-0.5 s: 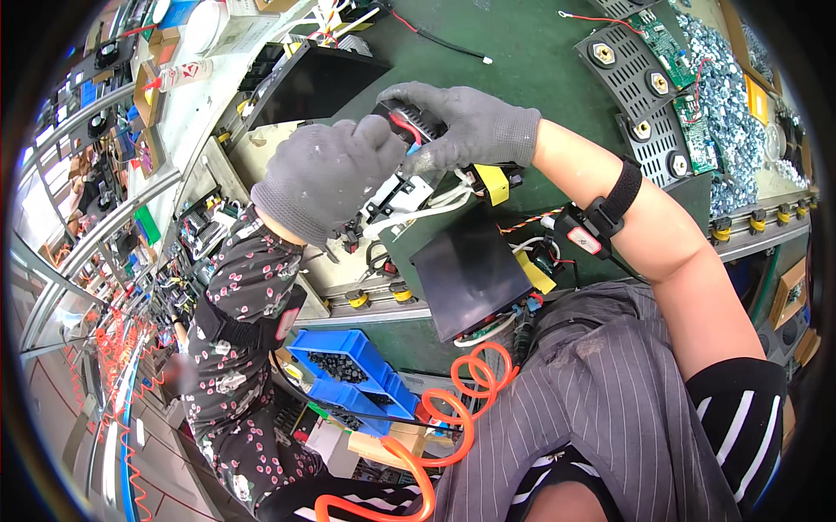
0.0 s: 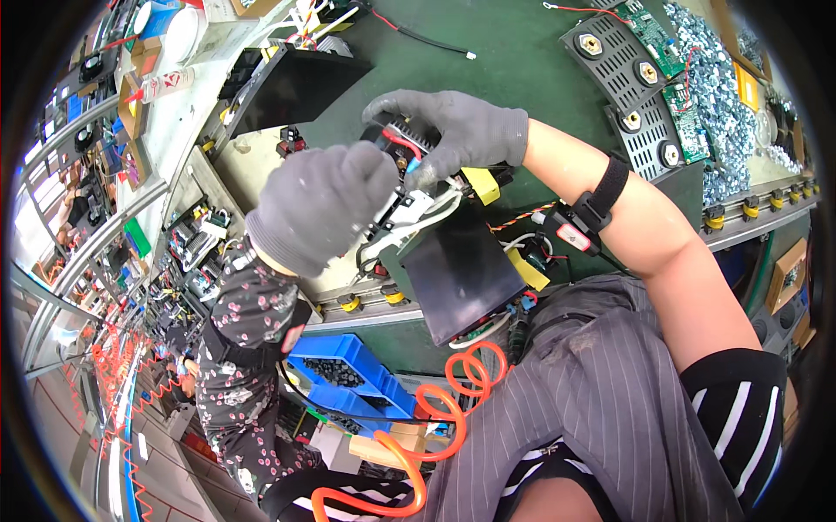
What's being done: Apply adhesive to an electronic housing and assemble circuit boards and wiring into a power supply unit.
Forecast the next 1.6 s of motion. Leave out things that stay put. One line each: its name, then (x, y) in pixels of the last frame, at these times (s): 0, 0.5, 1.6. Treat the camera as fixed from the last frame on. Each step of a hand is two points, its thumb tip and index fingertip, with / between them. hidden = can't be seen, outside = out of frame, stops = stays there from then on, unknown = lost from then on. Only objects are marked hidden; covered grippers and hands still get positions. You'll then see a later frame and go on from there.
black finned module with red wires and blue connector: (402, 140) (364, 138) (379, 135)
left hand: (369, 177)/(371, 173) (344, 172)/(347, 148) (342, 157)/(331, 136)
right hand: (408, 180)/(370, 114) (380, 179)/(347, 122) (328, 128)/(334, 100)

